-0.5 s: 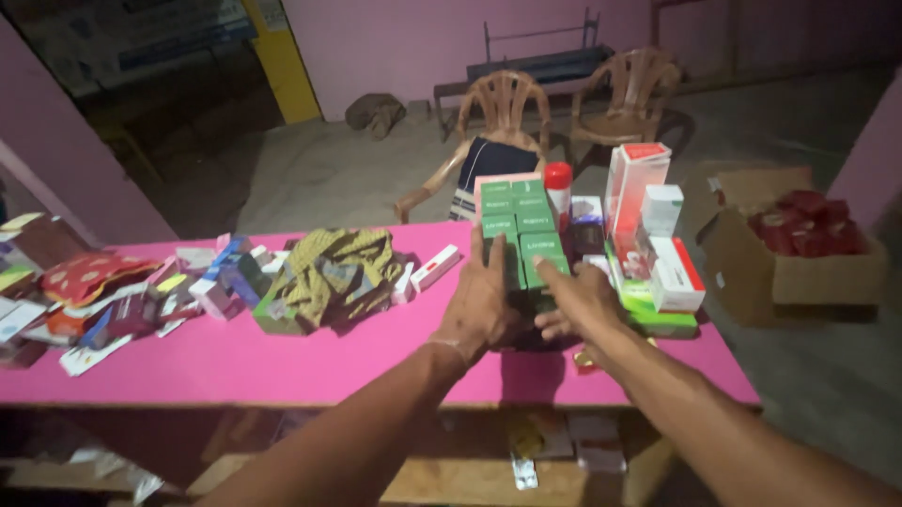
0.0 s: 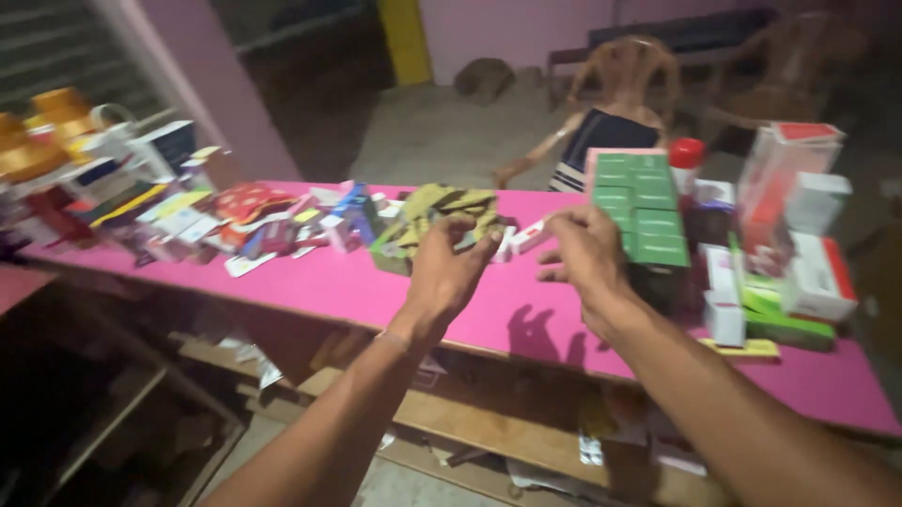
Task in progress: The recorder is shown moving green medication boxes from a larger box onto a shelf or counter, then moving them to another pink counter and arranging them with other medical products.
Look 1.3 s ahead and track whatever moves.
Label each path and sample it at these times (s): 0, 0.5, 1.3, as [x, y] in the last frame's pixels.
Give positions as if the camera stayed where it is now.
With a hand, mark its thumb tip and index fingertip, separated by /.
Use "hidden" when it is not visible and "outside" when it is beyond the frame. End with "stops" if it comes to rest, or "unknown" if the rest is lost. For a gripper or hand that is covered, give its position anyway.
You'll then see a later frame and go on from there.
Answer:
left hand: [497, 236]/[470, 225] [178, 273]/[192, 274] outside
right hand: [554, 216]/[556, 214] [183, 276]/[184, 293] outside

